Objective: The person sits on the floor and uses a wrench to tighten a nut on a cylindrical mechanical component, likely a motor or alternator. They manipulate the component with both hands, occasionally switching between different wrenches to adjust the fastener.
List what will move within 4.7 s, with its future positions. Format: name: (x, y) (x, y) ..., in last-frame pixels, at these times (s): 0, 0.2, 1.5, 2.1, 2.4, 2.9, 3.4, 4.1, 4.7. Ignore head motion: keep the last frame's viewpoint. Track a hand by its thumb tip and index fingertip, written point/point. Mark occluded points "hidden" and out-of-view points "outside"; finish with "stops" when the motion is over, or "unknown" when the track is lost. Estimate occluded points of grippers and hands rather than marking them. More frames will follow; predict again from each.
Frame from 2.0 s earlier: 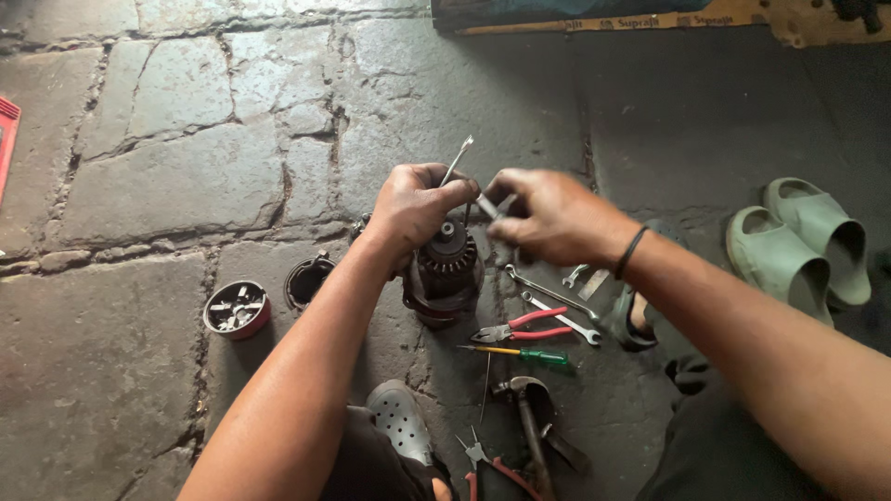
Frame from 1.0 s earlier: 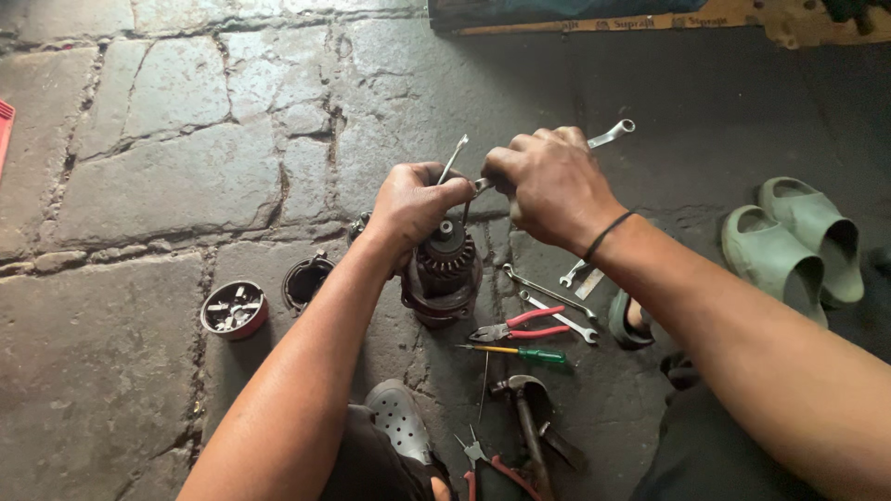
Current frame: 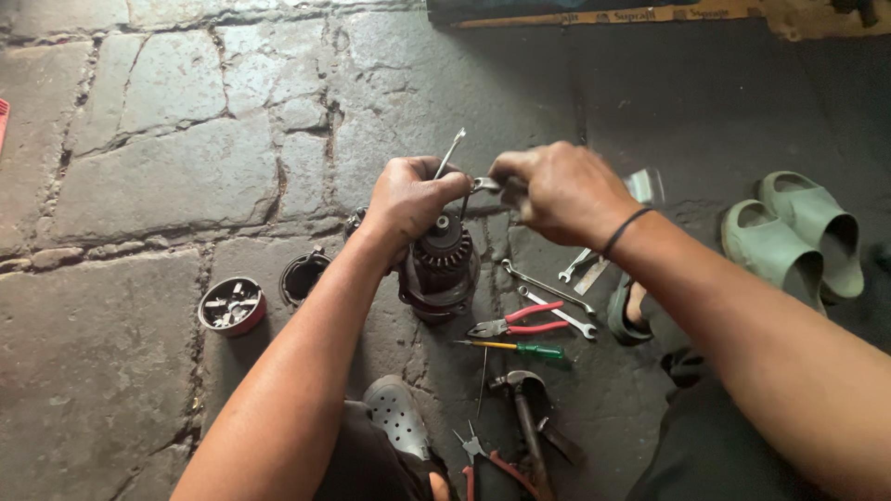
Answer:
long silver ring wrench: (561, 185) (559, 198) (534, 241) (554, 166) (555, 173) (536, 236) (506, 279) (555, 173) (523, 271)
right hand: (506, 192)/(495, 182) (500, 205)/(504, 190) (497, 227)/(501, 211) (508, 188)/(499, 175) (526, 189)/(501, 179) (493, 225)/(506, 200) (478, 230)/(477, 237) (516, 188)/(522, 182) (485, 252)/(508, 230)

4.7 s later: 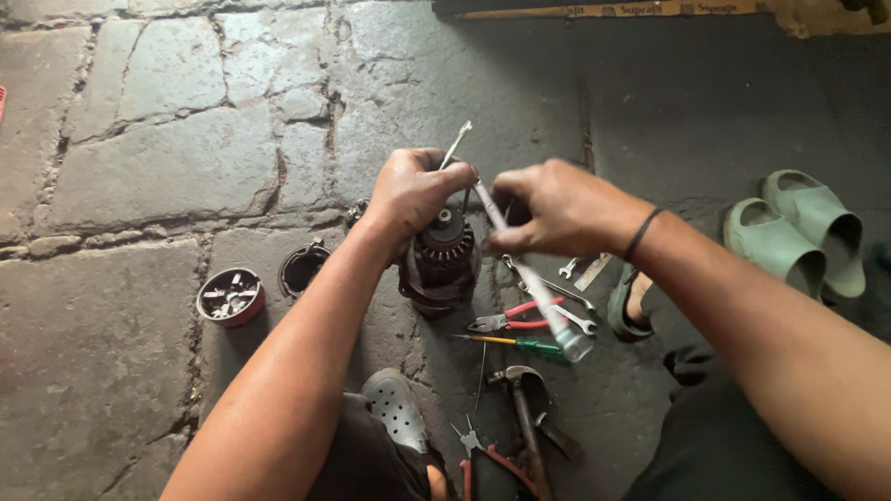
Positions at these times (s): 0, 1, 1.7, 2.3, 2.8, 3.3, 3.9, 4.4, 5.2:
long silver ring wrench: (526, 267) (567, 172) (557, 149) (530, 263) (534, 246) (557, 150) (565, 203) (532, 262) (557, 138)
right hand: (488, 247)/(512, 226) (529, 186)/(528, 168) (491, 186)/(497, 165) (486, 215)/(491, 199) (483, 212)/(484, 206) (526, 163)/(504, 159) (513, 203)/(515, 191) (494, 241)/(507, 211) (515, 164)/(508, 158)

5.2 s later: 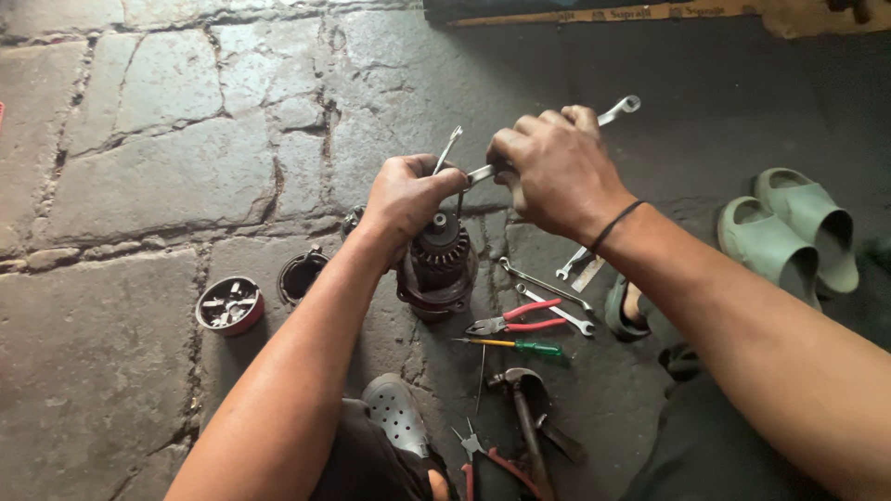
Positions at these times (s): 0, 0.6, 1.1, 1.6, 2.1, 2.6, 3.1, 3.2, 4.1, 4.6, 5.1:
long silver ring wrench: (548, 142) (568, 205) (548, 237) (545, 246) (544, 243) (542, 243) (540, 244) (539, 245) (534, 262) (522, 265) (554, 207)
left hand: (461, 178)/(460, 184) (468, 196)/(468, 184) (476, 199)/(465, 190) (471, 192)/(450, 194) (469, 199)/(472, 182) (475, 197)/(465, 188) (475, 193)/(459, 188) (473, 191)/(459, 188) (467, 174)/(462, 193) stops
right hand: (508, 168)/(501, 162) (513, 191)/(519, 179) (492, 209)/(502, 208) (489, 217)/(500, 216) (487, 211)/(498, 214) (486, 214)/(497, 214) (490, 218)/(499, 218) (486, 217)/(495, 216) (471, 201)/(468, 217) (488, 246)/(491, 235) (509, 208)/(518, 186)

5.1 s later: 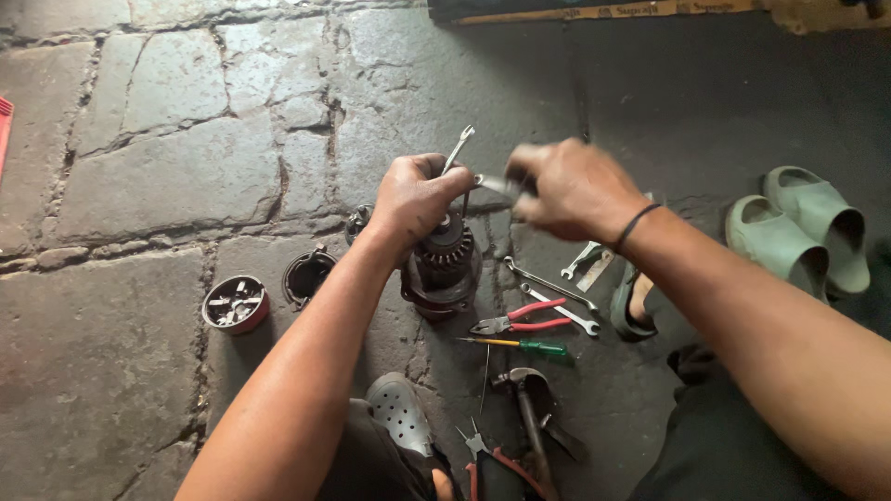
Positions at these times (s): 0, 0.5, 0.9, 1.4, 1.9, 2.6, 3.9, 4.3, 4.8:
long silver ring wrench: (560, 206) (554, 154) (552, 154) (562, 167) (549, 239) (544, 136) (460, 108) (460, 104) (366, 185)
small silver open-end wrench: (451, 159) (452, 159) (448, 159) (453, 159) (454, 161) (451, 161) (262, 117) (276, 126) (174, 146)
left hand: (468, 177)/(466, 190) (468, 178)/(463, 194) (468, 176)/(464, 191) (469, 177)/(462, 193) (469, 179)/(467, 193) (467, 178)/(462, 194) (286, 105)/(302, 121) (295, 106)/(314, 130) (196, 128)/(219, 136)
right hand: (514, 207)/(523, 185) (509, 191)/(516, 156) (514, 190)/(529, 166) (507, 208)/(523, 171) (503, 235)/(519, 208) (512, 171)/(508, 139) (452, 199)/(463, 133) (456, 184)/(457, 138) (462, 195)/(428, 175)

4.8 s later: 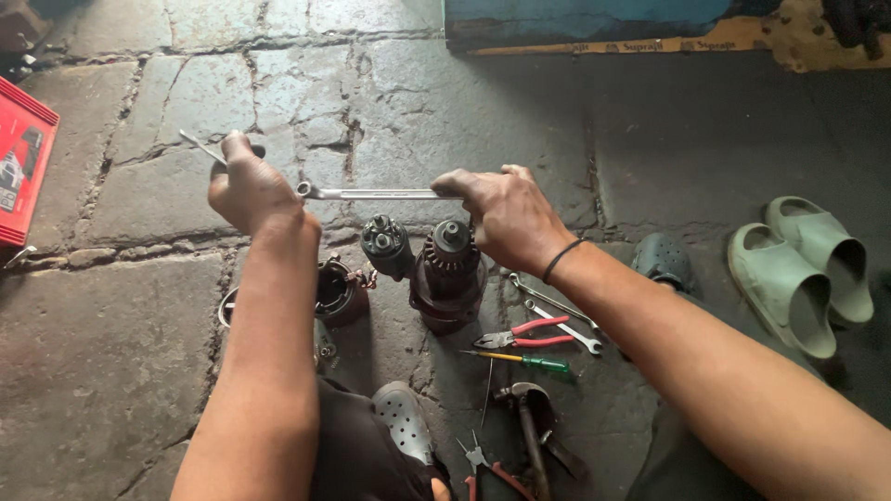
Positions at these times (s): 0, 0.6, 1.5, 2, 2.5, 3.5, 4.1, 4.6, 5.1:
long silver ring wrench: (381, 193) (402, 252) (491, 287) (548, 161) (570, 191) (528, 248) (526, 250) (518, 258) (531, 241)
small silver open-end wrench: (213, 153) (357, 151) (457, 175) (453, 181) (454, 184) (463, 187) (455, 187) stops
left hand: (233, 138)/(253, 146) (382, 153)/(373, 179) (481, 186)/(477, 195) (476, 185)/(481, 193) (482, 208)/(482, 192) (478, 206)/(490, 187) (483, 208)/(484, 197) stops
right hand: (468, 206)/(438, 186) (466, 216)/(446, 210) (472, 255)/(482, 246) (518, 180)/(507, 172) (536, 186)/(541, 182) (506, 221)/(502, 230) (502, 222)/(497, 233) (497, 229)/(490, 239) (511, 210)/(509, 220)

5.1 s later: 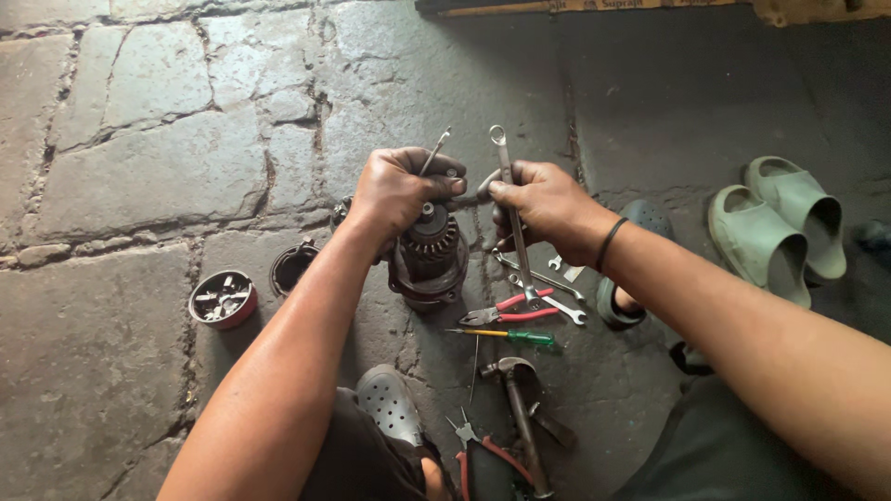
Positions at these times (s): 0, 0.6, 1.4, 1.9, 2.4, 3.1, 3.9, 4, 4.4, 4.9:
long silver ring wrench: (514, 217) (503, 235) (508, 217) (504, 225) (513, 230) (521, 237) stops
right hand: (491, 184)/(489, 195) (478, 202)/(472, 212) (477, 186)/(470, 198) (468, 163)/(462, 189) (473, 170)/(471, 196) (481, 177)/(480, 206) (480, 180)/(476, 206) stops

